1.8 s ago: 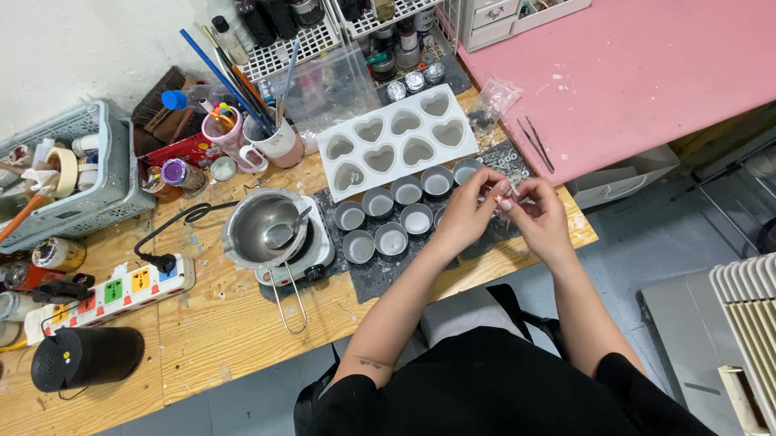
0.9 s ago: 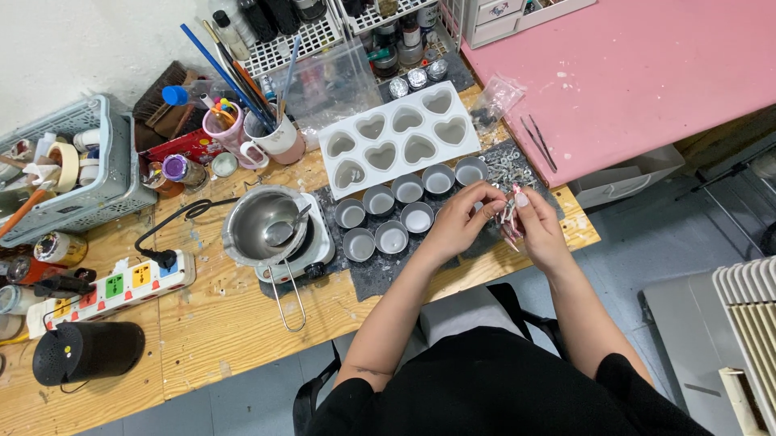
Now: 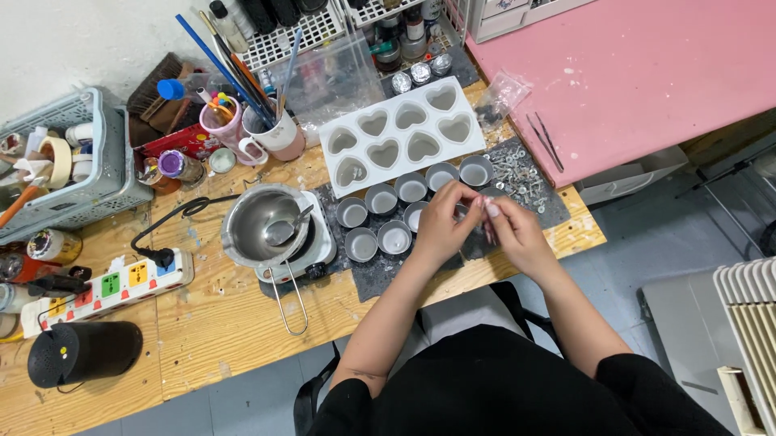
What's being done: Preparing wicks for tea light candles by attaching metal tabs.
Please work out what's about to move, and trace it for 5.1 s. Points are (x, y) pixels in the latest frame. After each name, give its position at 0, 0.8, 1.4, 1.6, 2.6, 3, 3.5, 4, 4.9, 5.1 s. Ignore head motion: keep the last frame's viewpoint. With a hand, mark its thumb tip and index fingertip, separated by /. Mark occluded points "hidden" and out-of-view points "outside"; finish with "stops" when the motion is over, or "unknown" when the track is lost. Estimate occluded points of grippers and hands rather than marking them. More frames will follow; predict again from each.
left hand: (482, 204)/(474, 200) (485, 211)/(489, 194) (486, 211)/(489, 195) (488, 211)/(489, 195) (491, 226)/(478, 187) (491, 227)/(474, 193) (493, 227)/(474, 194) (493, 227)/(475, 195) (498, 229)/(489, 199) (498, 229)/(490, 199)
right hand: (490, 209)/(482, 216) (505, 205)/(498, 227) (503, 200)/(507, 198) (507, 204)/(509, 197) (501, 198)/(509, 192) (493, 203)/(492, 194) (495, 207)/(489, 199) (490, 210)/(494, 198) (542, 206)/(552, 199) (538, 207)/(554, 200)

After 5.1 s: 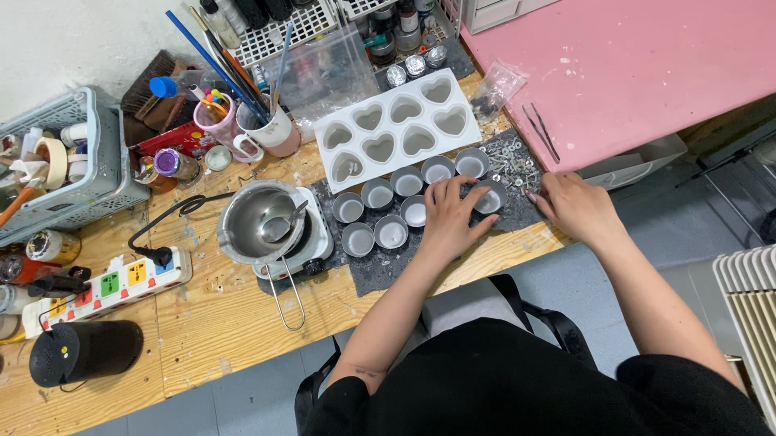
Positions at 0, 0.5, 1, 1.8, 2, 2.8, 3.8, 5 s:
short wick with metal tab: hidden hidden hidden (503, 202) (500, 206) (462, 225) (442, 216) (460, 225)
left hand: (495, 220)/(486, 190) (499, 216)/(497, 194) (496, 215)/(497, 198) (499, 200)/(503, 193) (496, 200)/(497, 198) (454, 227)/(453, 222) (437, 226)/(438, 214) (451, 238)/(454, 225)
right hand: (534, 197)/(551, 190) (534, 197)/(548, 192) (537, 205)/(543, 193) (508, 209)/(507, 202) (505, 212)/(501, 208) (468, 225)/(464, 225) (448, 218)/(442, 220) (467, 229)/(471, 222)

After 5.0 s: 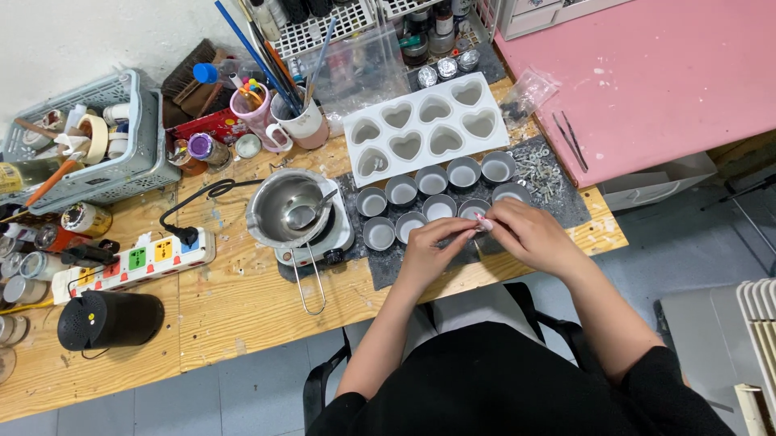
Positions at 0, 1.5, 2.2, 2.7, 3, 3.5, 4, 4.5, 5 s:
short wick with metal tab: (480, 223) (492, 165) stops
short wick with metal tab: hidden hidden hidden hidden hidden hidden (516, 239) (503, 251) (491, 237)
left hand: (470, 235)/(474, 223) (507, 208)/(475, 165) (508, 210)/(474, 166) (500, 202)/(493, 170) (516, 227)/(516, 213) (514, 258)/(507, 237) (510, 242)/(508, 245) (504, 243)/(491, 252) (496, 230)/(482, 238)
right hand: (486, 227)/(491, 221) (508, 171)/(500, 163) (503, 170)/(501, 165) (538, 181)/(554, 168) (524, 232)/(540, 218) (521, 229)/(530, 219) (526, 249)/(531, 241) (503, 265)/(508, 255) (493, 241)/(493, 235)

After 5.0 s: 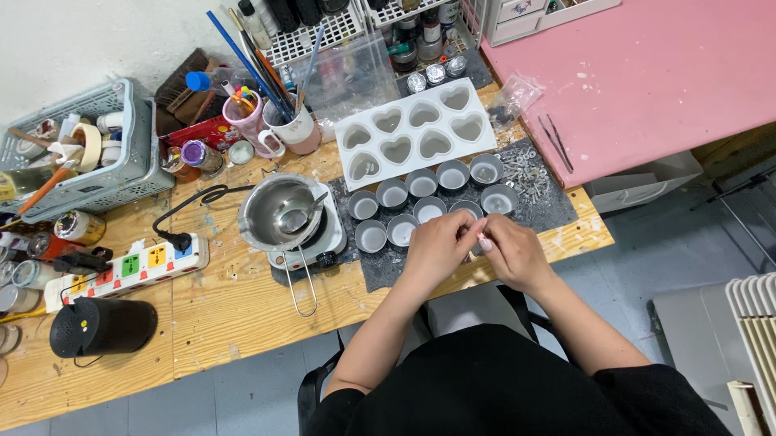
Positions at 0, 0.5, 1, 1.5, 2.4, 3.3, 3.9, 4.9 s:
short wick with metal tab: (480, 233) (474, 213) (465, 207) (463, 221) stops
left hand: (485, 225)/(472, 234) (472, 215)/(454, 225) (456, 219)/(458, 208) (464, 229)/(461, 220) (467, 238)/(450, 198) (470, 236)/(450, 193) (470, 235)/(454, 201) (477, 227)/(473, 205)
right hand: (482, 237)/(482, 231) (472, 219)/(466, 224) (476, 215)/(469, 231) (469, 225)/(471, 215) (476, 216)/(478, 207) (475, 218)/(464, 212) (490, 195)/(488, 182) (529, 189)/(535, 181)

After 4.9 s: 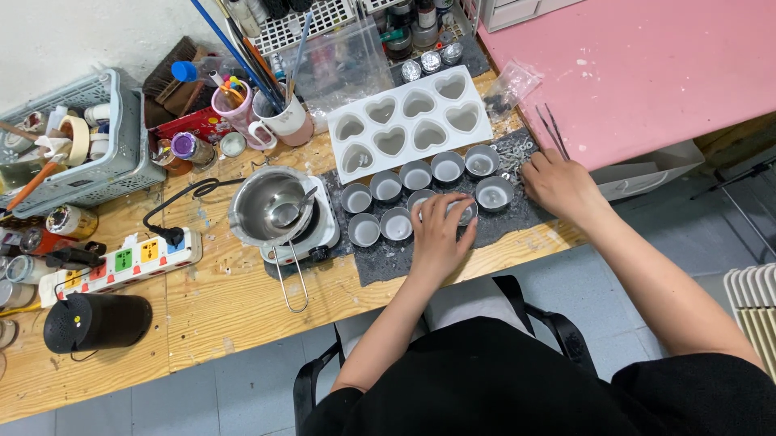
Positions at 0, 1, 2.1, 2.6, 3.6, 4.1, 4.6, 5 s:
short wick with metal tab: hidden (510, 196) (423, 220) (421, 221) (420, 204) stops
left hand: (474, 224)/(470, 201) (509, 215)/(504, 186) (423, 230)/(422, 222) (425, 231)/(419, 218) (435, 227)/(413, 199) (434, 226)/(412, 199) (432, 224)/(416, 204) (433, 224)/(418, 203)
right hand: (528, 184)/(533, 176) (513, 198)/(505, 202) (435, 224)/(433, 218) (433, 222)/(434, 214) (427, 206)/(429, 201) (429, 202)/(431, 197) (431, 205)/(430, 198) (434, 198)/(440, 195)

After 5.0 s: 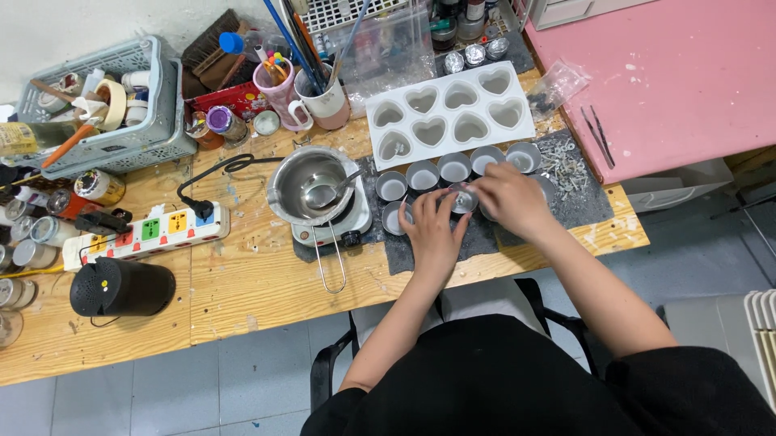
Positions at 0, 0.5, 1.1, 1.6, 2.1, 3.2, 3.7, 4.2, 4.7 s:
short wick with metal tab: hidden hidden hidden hidden (555, 191) (515, 193) (506, 178) (483, 165) (479, 161)
left hand: (467, 219)/(453, 196) (479, 218)/(467, 194) (554, 248)/(553, 234) (557, 248)/(550, 241) (561, 227)/(550, 188) (507, 198)/(507, 189) (506, 187)/(503, 176) (480, 190)/(470, 154) (481, 191)/(466, 158)
right hand: (471, 192)/(478, 189) (590, 174)/(602, 171) (562, 199)/(581, 189) (560, 184)/(576, 187) (562, 190)/(559, 198) (524, 198)/(528, 177) (517, 184)/(518, 175) (502, 164)/(492, 158) (493, 161)/(479, 160)

